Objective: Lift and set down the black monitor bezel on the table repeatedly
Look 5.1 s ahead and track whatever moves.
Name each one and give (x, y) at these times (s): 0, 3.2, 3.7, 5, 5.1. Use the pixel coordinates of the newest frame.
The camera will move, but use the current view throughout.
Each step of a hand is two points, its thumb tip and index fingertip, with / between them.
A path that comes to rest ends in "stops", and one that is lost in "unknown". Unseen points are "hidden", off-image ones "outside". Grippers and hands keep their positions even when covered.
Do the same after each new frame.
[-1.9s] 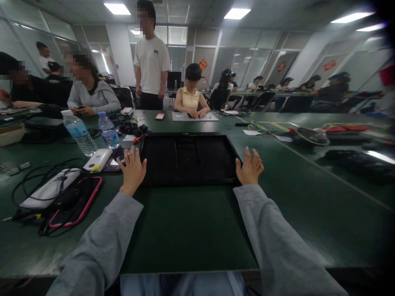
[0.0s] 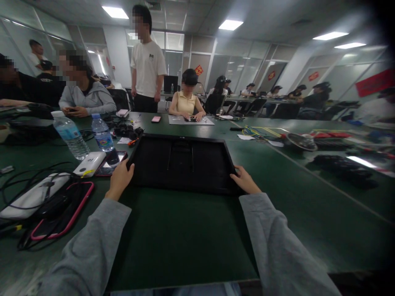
black monitor bezel frame: (182, 163) (193, 148) (190, 146) (194, 149) (194, 149)
black monitor back cover: (182, 163) (289, 165) stops
left hand: (133, 164)/(128, 160) (136, 157)/(128, 154) (139, 159)/(138, 161) (138, 162)/(134, 154) (139, 163)/(134, 155)
right hand: (230, 173)/(230, 165) (247, 163)/(256, 154) (236, 167)/(243, 159) (240, 168)/(243, 162) (241, 167)/(243, 162)

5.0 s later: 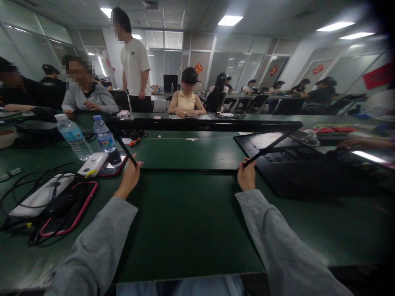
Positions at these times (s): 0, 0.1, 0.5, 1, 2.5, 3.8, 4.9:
black monitor bezel frame: (194, 148) (193, 148) (192, 143) (188, 153) (192, 143) (188, 165) (193, 161)
left hand: (140, 162)/(136, 154) (140, 162)/(135, 155) (137, 160)/(134, 153) (138, 163)/(137, 159) (136, 159)/(130, 152) (148, 170)/(148, 165) (164, 179)/(161, 175)
right hand: (240, 165)/(243, 159) (241, 165)/(243, 159) (242, 163)/(248, 156) (240, 164)/(240, 160) (245, 161)/(248, 156) (237, 168)/(238, 166) (243, 169)/(242, 165)

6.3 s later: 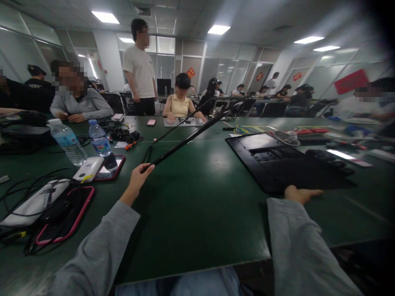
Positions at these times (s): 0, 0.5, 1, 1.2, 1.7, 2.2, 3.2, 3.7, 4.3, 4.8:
black monitor bezel frame: (185, 132) (189, 125) (189, 119) (190, 122) (195, 139) (188, 151) (186, 158) stops
black monitor back cover: hidden (277, 161) (244, 158) (215, 157) (186, 160) stops
left hand: (154, 166)/(152, 165) (152, 164)/(150, 164) (150, 163)/(147, 162) (151, 163)/(147, 162) (154, 167)/(150, 164) (157, 173)/(152, 169) (160, 182)/(154, 181) (141, 168)/(132, 161) (142, 168)/(138, 165) (142, 168)/(138, 166)

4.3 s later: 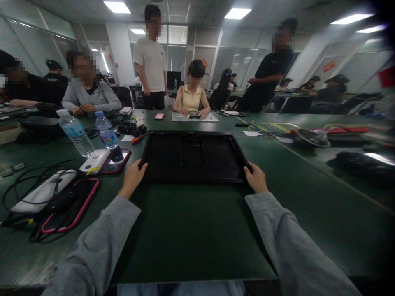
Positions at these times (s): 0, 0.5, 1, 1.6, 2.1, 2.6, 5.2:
black monitor bezel frame: (193, 156) (193, 157) (192, 158) (191, 158) (191, 158) (189, 158) (244, 129)
black monitor back cover: (193, 157) (193, 157) (193, 157) (193, 157) (193, 157) (190, 159) (291, 159)
right hand: (245, 168)/(244, 162) (245, 169)/(245, 163) (244, 168)/(244, 163) (243, 168)/(243, 162) (243, 168)/(244, 163) (238, 170)/(240, 161) (263, 158)/(283, 146)

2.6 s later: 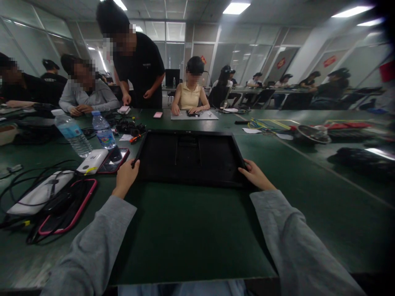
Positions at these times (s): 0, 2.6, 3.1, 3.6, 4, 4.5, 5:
black monitor bezel frame: (188, 156) (243, 126) (200, 141) (191, 149) (193, 143) (197, 139) (190, 158)
black monitor back cover: (188, 157) (292, 156) stops
left hand: (138, 161)/(136, 161) (139, 160)/(134, 155) (138, 155)/(133, 151) (140, 161)/(138, 157) (138, 158)/(135, 155) (136, 157)/(134, 154) (140, 165)/(139, 161)
right hand: (238, 168)/(239, 159) (263, 156)/(283, 143) (262, 156)/(276, 145) unknown

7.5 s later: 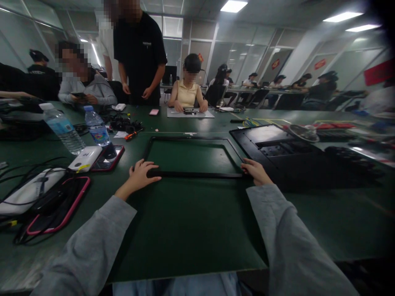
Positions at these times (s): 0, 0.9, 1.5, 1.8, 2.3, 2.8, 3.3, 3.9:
black monitor bezel frame: (193, 156) (197, 151) (186, 123) (192, 114) (192, 105) (201, 113) (193, 142) (191, 149)
black monitor back cover: (284, 153) (284, 153) (263, 152) (254, 152) (238, 151) (190, 154) stops
left hand: (160, 177)/(158, 168) (157, 170)/(156, 167) (151, 159)/(149, 156) (148, 157)/(146, 154) (146, 156)/(144, 152) (147, 157)/(144, 153) (158, 167)/(156, 162) (158, 172)/(155, 168)
right hand: (239, 165)/(240, 159) (291, 168)/(305, 159) unknown

